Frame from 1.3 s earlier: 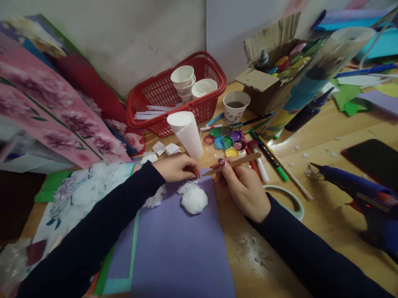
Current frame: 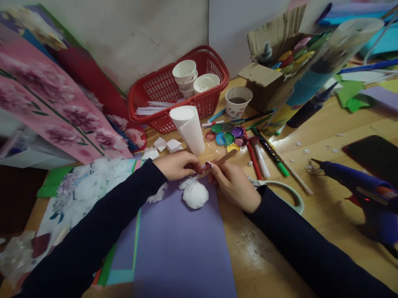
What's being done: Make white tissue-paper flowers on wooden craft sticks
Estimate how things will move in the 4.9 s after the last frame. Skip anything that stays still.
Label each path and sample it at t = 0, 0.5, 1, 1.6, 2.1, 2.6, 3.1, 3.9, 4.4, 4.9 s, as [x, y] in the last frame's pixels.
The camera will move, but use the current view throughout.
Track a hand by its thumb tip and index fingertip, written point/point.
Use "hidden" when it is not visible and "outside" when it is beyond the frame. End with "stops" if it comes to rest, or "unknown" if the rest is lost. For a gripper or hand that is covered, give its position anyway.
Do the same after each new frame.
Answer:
wooden craft tweezers: [218, 164] [229, 159] [234, 161] [235, 170] [220, 190] [204, 209] [216, 197] [212, 204] [216, 200] [221, 198]
small white tissue-paper piece: hidden hidden hidden hidden [138, 226] [178, 232] [177, 226] [179, 229] [179, 224] [184, 223]
left hand: [194, 173]/[199, 176] [186, 166]/[195, 169] [90, 200]/[95, 191] [112, 199]/[109, 203] [133, 232]/[132, 208] [179, 229]/[176, 199] [177, 227]/[175, 198] [177, 222]/[176, 195] stops
right hand: [208, 163]/[210, 182] [219, 155]/[213, 172] [222, 161]/[215, 166] [222, 169]/[216, 172] [208, 191]/[202, 192] [199, 207]/[195, 210] [210, 194]/[200, 199] [204, 204]/[198, 211] [210, 198]/[203, 203] [212, 197]/[203, 202]

